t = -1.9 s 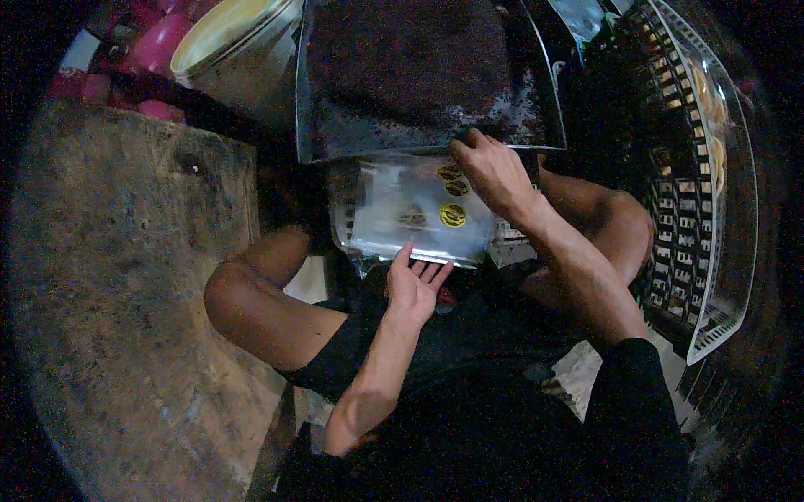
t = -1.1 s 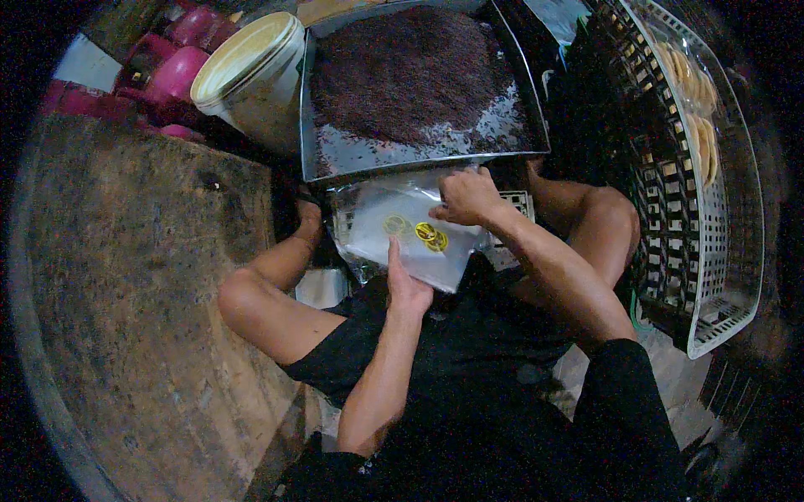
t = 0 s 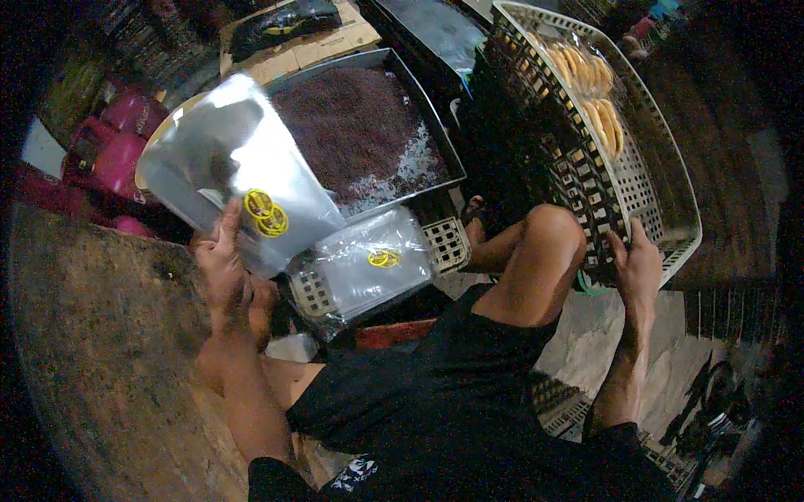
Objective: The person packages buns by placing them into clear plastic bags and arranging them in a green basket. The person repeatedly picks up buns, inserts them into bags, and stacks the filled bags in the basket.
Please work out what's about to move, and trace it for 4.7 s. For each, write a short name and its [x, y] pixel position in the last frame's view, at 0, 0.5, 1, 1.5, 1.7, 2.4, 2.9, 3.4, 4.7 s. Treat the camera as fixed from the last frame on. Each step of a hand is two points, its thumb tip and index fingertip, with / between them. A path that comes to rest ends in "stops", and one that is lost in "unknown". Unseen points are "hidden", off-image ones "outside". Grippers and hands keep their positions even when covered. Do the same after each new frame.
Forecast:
stack of clear plastic bags with yellow logos: [239, 176] [218, 196] [237, 173] [297, 184] [319, 192] [337, 157] [331, 220] [496, 81] [539, 116]
crinkled clear wrapper pack of plastic bags: [374, 261] [374, 261] [374, 261] [374, 261] [374, 261] [374, 261] [374, 261] [374, 261] [357, 221]
white plastic basket holding bagged buns: [603, 138] [619, 125] [655, 111] stops
stack of green and dark crates: [521, 144] [541, 153] [596, 142] stops
left hand: [233, 208]/[236, 206] [199, 233]/[196, 222] [206, 218]/[197, 203] [252, 192]/[262, 183] [276, 209]/[284, 200] [276, 226]/[295, 202] [224, 276]/[265, 243] [285, 305]/[271, 308] [307, 161]/[293, 176]
right hand: [613, 232]/[629, 224] [647, 221]/[663, 213] [570, 114]/[589, 91] [400, 180]/[331, 164] [353, 194]/[355, 174] [364, 220]/[366, 192] [390, 201]/[387, 189] [551, 77]/[551, 63] [562, 89]/[556, 78]

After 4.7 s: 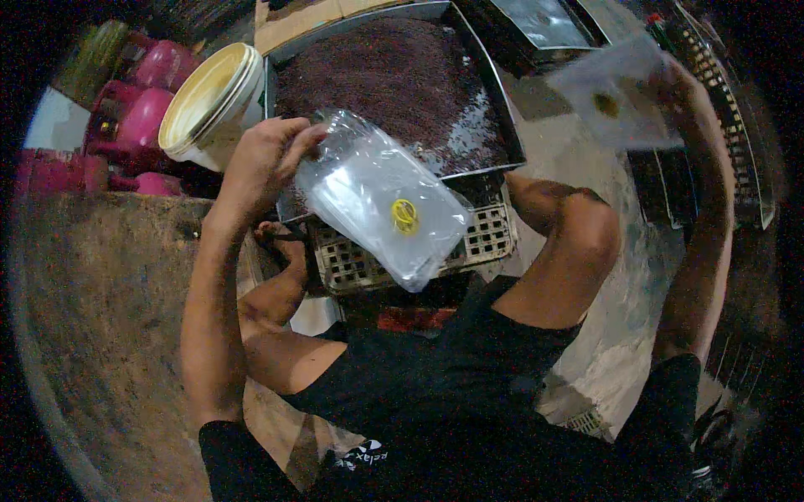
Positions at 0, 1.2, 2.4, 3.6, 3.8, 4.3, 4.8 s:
stack of clear plastic bags with yellow logos: [618, 98] [357, 135] [268, 414] [273, 223] [295, 208] [714, 131] [647, 74]
crinkled clear wrapper pack of plastic bags: [383, 201] [384, 233] [346, 396] [344, 45] [410, 93] [750, 137] [709, 124]
small flat bundle of clear plastic bags: [314, 314] [314, 314] [314, 314] [314, 314] [314, 314] [324, 321] [323, 329]
left hand: [322, 127]/[308, 142] [251, 176]/[243, 169] [257, 341]/[291, 265] [253, 251]/[284, 217] [187, 312]/[191, 276] [317, 329]/[299, 329] [323, 326]/[303, 322]
right hand: [650, 73]/[642, 57] [331, 96]/[318, 91] [340, 411]/[290, 399] [204, 190]/[263, 11] [353, 161]/[363, 123] [730, 142]/[732, 124] [701, 149]/[706, 130]

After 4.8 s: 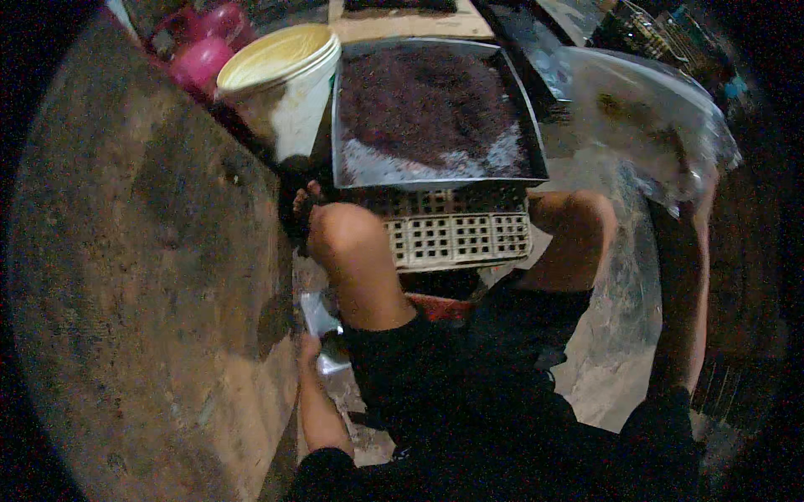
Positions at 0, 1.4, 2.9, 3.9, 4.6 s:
stack of clear plastic bags with yellow logos: [641, 119] [560, 19] [641, 11] outside outside
crinkled clear wrapper pack of plastic bags: [685, 157] [589, 33] [654, 16] outside outside
left hand: [324, 328]/[303, 322] [558, 26]/[534, 5] unknown
right hand: [678, 170]/[681, 157] [585, 38]/[571, 23] [647, 9]/[662, 23] outside outside

